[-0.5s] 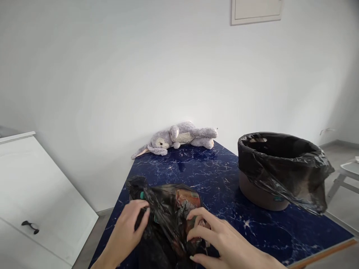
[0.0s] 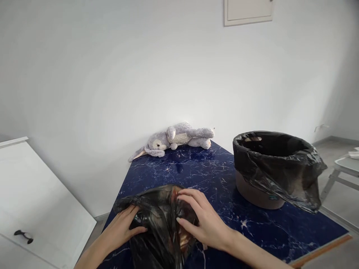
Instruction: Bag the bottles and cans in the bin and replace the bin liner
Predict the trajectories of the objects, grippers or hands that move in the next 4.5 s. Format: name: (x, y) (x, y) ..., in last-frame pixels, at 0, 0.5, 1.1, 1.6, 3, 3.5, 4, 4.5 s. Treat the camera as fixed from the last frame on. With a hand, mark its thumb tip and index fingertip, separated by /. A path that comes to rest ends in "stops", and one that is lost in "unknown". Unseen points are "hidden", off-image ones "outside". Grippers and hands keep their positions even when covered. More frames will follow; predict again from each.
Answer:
loose black plastic bag: (160, 226) (154, 227) (148, 232) (166, 233) (178, 228) (181, 227) (178, 225) (175, 230)
clear bottle with teal cap: hidden (136, 210) (100, 170) (91, 210) (119, 199) stops
left hand: (145, 227)/(145, 209) (132, 219)/(131, 197) (87, 190)/(91, 187) (85, 211)/(74, 205) (175, 228)/(179, 213) (179, 187)/(176, 202) (171, 195)/(172, 191) (165, 208)/(156, 203)
right hand: (181, 222)/(177, 201) (177, 204)/(173, 186) (182, 202)/(182, 185) (194, 198)/(194, 185) (199, 196)/(196, 186) stops

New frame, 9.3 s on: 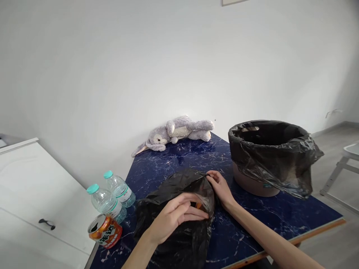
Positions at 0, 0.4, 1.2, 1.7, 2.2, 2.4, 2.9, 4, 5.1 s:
loose black plastic bag: (178, 223) (177, 217) (185, 210) (185, 217) (186, 217) (182, 218) (187, 221) (183, 214) (192, 213)
orange soda can: (202, 202) (199, 202) (148, 226) (124, 211) (125, 218) (126, 218) (123, 214) stops
left hand: (190, 199)/(200, 198) (202, 205)/(202, 191) (150, 238)/(137, 216) (123, 216)/(125, 203) (122, 220)/(129, 203) (127, 218)/(133, 199) (151, 229)/(159, 231) (196, 220)/(188, 197) (169, 214)/(172, 196)
right hand: (206, 176)/(207, 174) (206, 175)/(207, 174) (216, 172)/(215, 170) (213, 173)/(213, 172) (208, 176)/(209, 173) (211, 203)/(209, 188) (222, 266)/outside (206, 204)/(200, 195) (215, 184)/(217, 174)

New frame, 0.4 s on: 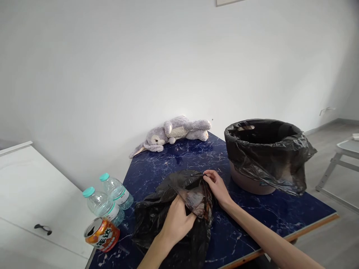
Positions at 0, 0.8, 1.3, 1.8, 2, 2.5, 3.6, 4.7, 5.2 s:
loose black plastic bag: (175, 218) (183, 212) (184, 219) (184, 218) (180, 219) (185, 222) (181, 215) (189, 214) (187, 215)
orange soda can: (196, 203) (146, 228) (121, 214) (123, 221) (123, 221) (120, 217) stops
left hand: (200, 206)/(200, 192) (147, 241)/(134, 219) (120, 219)/(122, 206) (119, 223)/(126, 206) (125, 221)/(130, 201) (149, 232)/(156, 233) (194, 221)/(186, 198) (167, 216)/(170, 197) (159, 266)/(166, 238)
right hand: (203, 176)/(205, 174) (213, 172)/(213, 171) (210, 174)/(211, 173) (206, 176)/(207, 174) (208, 204)/(207, 189) (218, 267)/outside (204, 205)/(198, 196) (213, 185)/(215, 174) (209, 210)/(204, 190)

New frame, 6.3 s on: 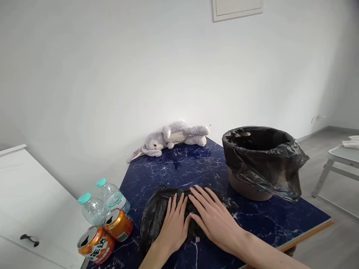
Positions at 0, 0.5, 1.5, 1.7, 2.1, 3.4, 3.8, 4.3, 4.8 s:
loose black plastic bag: (186, 213) (179, 210) (192, 208) (200, 207) (204, 205) (199, 176) (209, 164) stops
left hand: (191, 217)/(189, 196) (164, 221)/(164, 204) (201, 261)/(204, 235) (203, 248)/(204, 217) (202, 240)/(209, 216) (180, 248)/(187, 235) (180, 249)/(186, 235) (182, 243)/(183, 221) (178, 206)/(176, 192)
right hand: (195, 214)/(189, 195) (199, 205)/(193, 191) (208, 205)/(194, 203) (216, 203)/(209, 191) (203, 225)/(197, 205) (180, 199)/(185, 185) (194, 178)/(201, 171) (194, 203)/(194, 189) (195, 206)/(194, 192)

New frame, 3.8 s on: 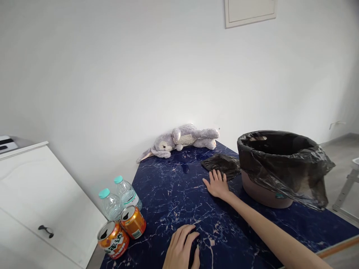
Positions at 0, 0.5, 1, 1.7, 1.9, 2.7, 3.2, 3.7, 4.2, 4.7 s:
small bin with black liner: (275, 170) (275, 170) (275, 170) (275, 170) (275, 170) (275, 170) (275, 170) (275, 170) (263, 177) (192, 187)
left hand: (194, 248)/(200, 235) (195, 242)/(196, 220) (190, 205)/(188, 191) (189, 207)/(188, 193) (189, 207)/(188, 193) (190, 206)/(189, 194) (191, 206)/(189, 195) (189, 208)/(189, 196) (189, 209)/(189, 198) (165, 196)/(171, 188)
right hand: (204, 179)/(211, 172) (206, 204)/(205, 190) (208, 207)/(206, 193) (209, 207)/(207, 193) (209, 206)/(206, 193) (209, 207)/(206, 194) (209, 207)/(206, 195) (238, 179)/(229, 163) (252, 173)/(252, 166) (190, 183)/(190, 182)

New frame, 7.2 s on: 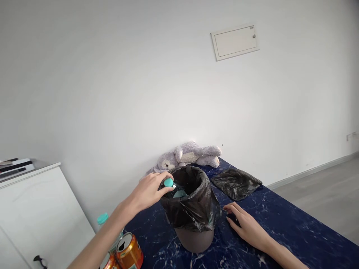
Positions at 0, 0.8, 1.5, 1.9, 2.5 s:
clear bottle with teal cap: (177, 191) (168, 195) stops
clear bottle with teal cap: (110, 233) (109, 236) (177, 196) hidden hidden
orange soda can: (129, 252) (129, 252) (129, 252) (129, 252) (148, 177)
left hand: (174, 185)/(173, 179) (107, 216)/(110, 216) (175, 186)/(177, 181) (138, 229)/(138, 219) (147, 178)/(139, 166)

